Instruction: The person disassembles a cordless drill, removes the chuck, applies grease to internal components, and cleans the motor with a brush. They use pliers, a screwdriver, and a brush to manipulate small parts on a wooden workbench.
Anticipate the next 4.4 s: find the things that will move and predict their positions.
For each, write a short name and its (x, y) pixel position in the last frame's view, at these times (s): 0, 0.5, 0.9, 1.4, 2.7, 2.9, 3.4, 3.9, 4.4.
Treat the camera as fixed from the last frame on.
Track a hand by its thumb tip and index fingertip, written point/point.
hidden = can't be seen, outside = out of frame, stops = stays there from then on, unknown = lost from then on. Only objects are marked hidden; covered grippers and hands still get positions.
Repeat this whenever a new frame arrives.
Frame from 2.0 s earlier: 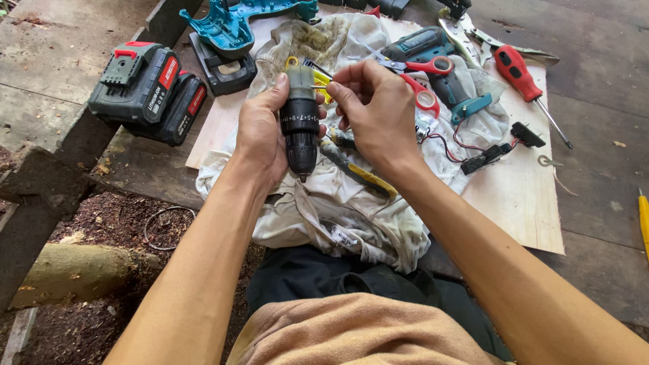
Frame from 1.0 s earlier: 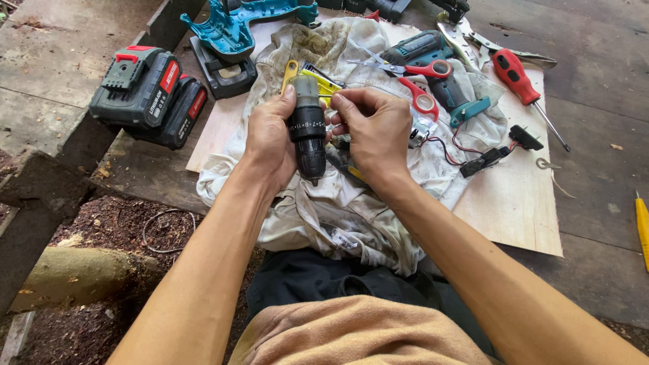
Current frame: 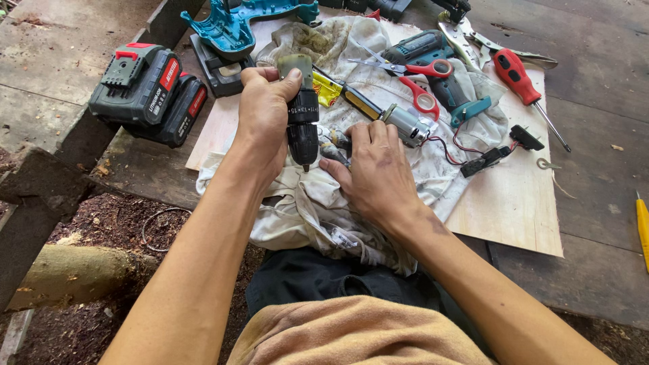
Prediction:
drill chuck and gearbox assembly: (301, 112) (284, 101) (301, 108) (302, 110) (309, 110) (301, 115) (305, 114) (305, 118) (304, 119)
yellow and grey pliers: (337, 148) (342, 119) (350, 138) (353, 137) (356, 141) stops
left hand: (295, 70)/(281, 71) (254, 62)/(283, 70) (272, 69)/(298, 75) (275, 68)/(299, 80) (292, 66)/(299, 73) (280, 73)/(300, 84) (283, 76)/(296, 84) (289, 74)/(297, 80) (288, 78)/(295, 85)
right hand: (324, 164)/(351, 137) (338, 130)/(357, 132) (360, 103)/(334, 120) (363, 101)/(338, 121) (368, 105)/(343, 121) (359, 108)/(337, 136) (365, 108)/(338, 124) (366, 110)/(340, 123) (362, 114)/(335, 129)

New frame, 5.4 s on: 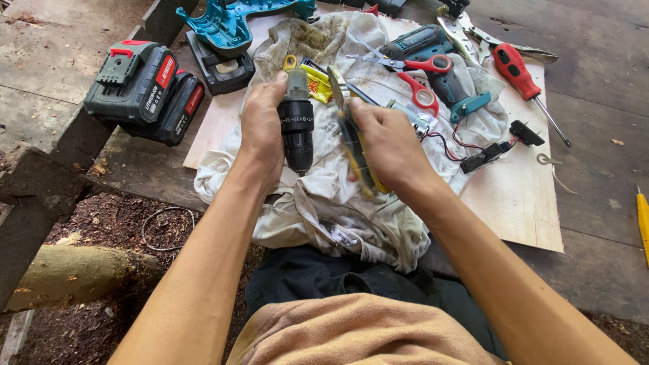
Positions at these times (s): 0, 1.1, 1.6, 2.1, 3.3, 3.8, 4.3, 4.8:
drill chuck and gearbox assembly: (297, 120) (316, 66) (330, 62) (313, 72) (312, 73) (332, 84) (340, 89) (336, 89)
yellow and grey pliers: (352, 137) (355, 156) stops
silver motor with wired switch: (411, 120) (411, 120) (411, 120) (411, 120) (396, 94) (377, 98) (373, 107) (375, 105)
round metal washer plate: hidden hidden hidden hidden (384, 88) (366, 97) stops
left hand: (280, 75)/(292, 88) (334, 84)/(315, 32) (328, 92)/(334, 38) (339, 101)/(330, 56) (332, 97)/(319, 80) (357, 103)/(343, 93) (364, 106)/(354, 103) (357, 108)/(344, 105)
right hand: (353, 102)/(345, 137) (332, 116)/(343, 106) (307, 109)/(324, 89) (305, 115)/(315, 89) (379, 111)/(391, 77) (364, 123)/(372, 81) stops

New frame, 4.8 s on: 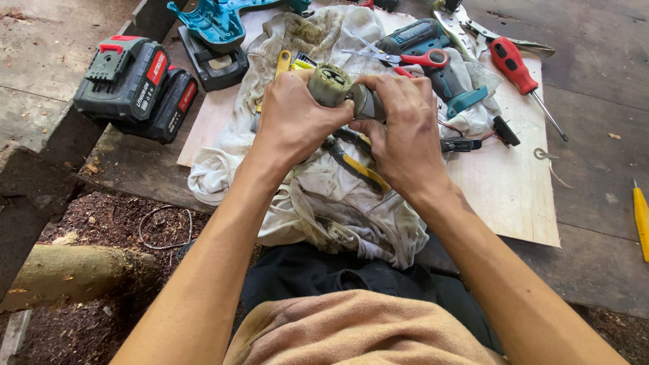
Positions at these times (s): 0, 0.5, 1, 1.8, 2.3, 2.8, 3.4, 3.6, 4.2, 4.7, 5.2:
drill chuck and gearbox assembly: (329, 86) (325, 89) (311, 87) (290, 72) (292, 69) (295, 65) (298, 70) (293, 81) (295, 85) stops
silver motor with wired switch: (367, 102) (365, 100) (370, 103) (372, 116) (373, 123) stops
yellow grease sachet: hidden hidden hidden (320, 80) (322, 60) (351, 62) (374, 70) (368, 64) (337, 85) (312, 80) (304, 80)
round metal washer plate: (356, 97) (355, 98) (356, 121) (349, 122) stops
left hand: (350, 105)/(337, 102) (349, 107)/(334, 97) (337, 106)/(321, 98) (317, 86)/(293, 60) (326, 87)/(304, 55) (331, 79)/(310, 47) (329, 93)/(305, 47) (328, 97)/(306, 59) (325, 91)/(296, 61) (318, 95)/(296, 61) (314, 99)/(296, 63)
right hand: (357, 124)/(363, 79) (355, 123)/(364, 76) (374, 121)/(371, 81) (333, 72)/(332, 63) (322, 69)/(319, 58) (358, 61)/(342, 39) (370, 52)/(355, 66) (361, 59)/(346, 74) (329, 89)/(323, 107) (310, 81)/(328, 98) (302, 74)/(315, 88)

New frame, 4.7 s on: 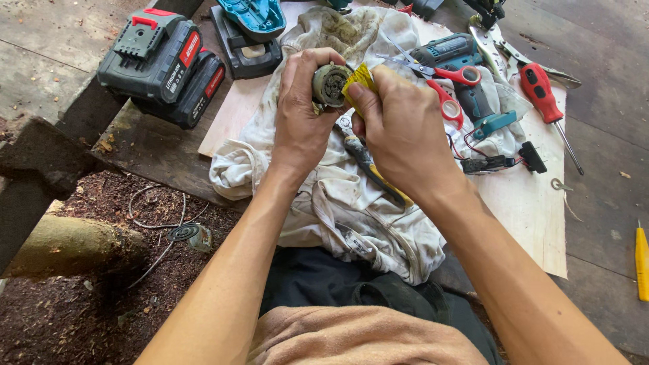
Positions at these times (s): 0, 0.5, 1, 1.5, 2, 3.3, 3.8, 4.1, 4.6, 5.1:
drill chuck and gearbox assembly: (331, 86) (328, 87) (327, 87) (333, 87) (333, 86) (331, 86) (331, 86) (327, 82) (321, 79) (360, 77)
yellow grease sachet: (360, 84) (351, 83) (348, 72) (368, 75) (360, 79) (357, 83) (390, 67) (378, 87) (386, 107) (386, 107)
left hand: (351, 97)/(337, 61) (346, 101)/(338, 62) (345, 100)/(337, 58) (356, 96)/(337, 60) (355, 98)/(339, 61) (354, 99)/(338, 61) (360, 96)/(337, 61) (359, 90)/(332, 57) (354, 85)/(328, 54) (399, 96)/(368, 63)
right hand: (352, 84)/(366, 104) (345, 75)/(354, 91) (340, 74)/(354, 83) (361, 81)/(372, 99) (353, 84)/(368, 94) (353, 90)/(363, 98) (388, 71)/(382, 62) (377, 75)/(379, 66) (382, 98)/(380, 87) (388, 118)/(387, 105)

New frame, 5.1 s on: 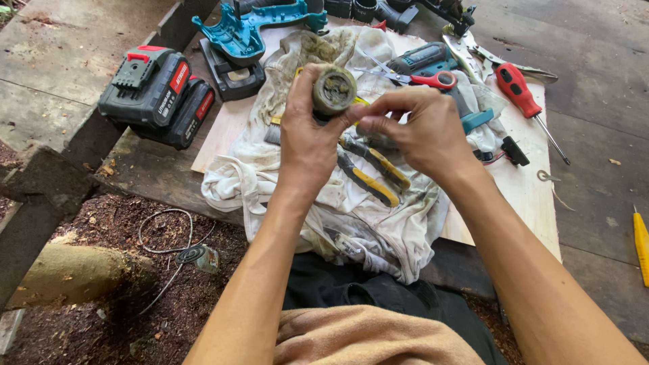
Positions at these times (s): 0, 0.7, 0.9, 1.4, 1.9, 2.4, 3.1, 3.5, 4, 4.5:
drill chuck and gearbox assembly: (333, 91) (319, 94) (320, 97) (323, 98) (320, 79) (348, 68) (349, 110) (352, 117) (363, 130) (376, 129)
round metal washer plate: (366, 130) (339, 76) (334, 80) (331, 85) (333, 70) (362, 55) (362, 99) (366, 111) (381, 126) (399, 122)
left hand: (369, 105)/(339, 78) (357, 102)/(333, 74) (359, 103)/(336, 78) (359, 105)/(334, 79) (360, 95)/(336, 54) (384, 84)/(365, 42) (385, 121)/(367, 88) (387, 134)/(370, 99) (396, 148)/(382, 105) (410, 146)/(395, 102)
right hand: (364, 126)/(363, 115) (353, 59)/(351, 61) (343, 62)/(341, 65) (338, 69)/(339, 71) (345, 47)/(342, 57) (379, 42)/(378, 44) (377, 96)/(374, 91) (383, 110)/(381, 105) (400, 121)/(396, 119) (425, 115)/(414, 116)

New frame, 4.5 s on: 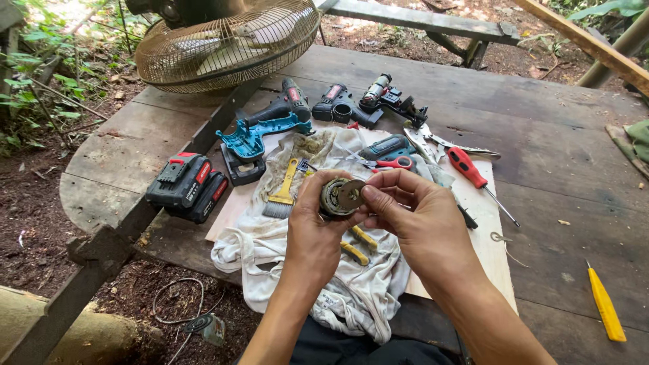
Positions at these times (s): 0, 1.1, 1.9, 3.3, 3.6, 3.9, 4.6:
drill chuck and gearbox assembly: (337, 200) (352, 186) (349, 179) (336, 176) stops
round metal washer plate: (350, 195) (365, 180) (359, 175) (340, 172) (341, 170) (338, 171) (332, 164)
left hand: (366, 212)/(349, 179) (386, 197)/(366, 167) (376, 196)/(361, 162) (362, 188)/(347, 155) (363, 191)/(348, 157) (360, 184)/(351, 154) (352, 192)/(346, 151)
right hand: (369, 188)/(364, 189) (384, 172)/(377, 176) (376, 169)/(370, 170) (352, 163)/(352, 164) (354, 159)/(355, 156) (351, 162)/(354, 159) (343, 168)/(341, 155)

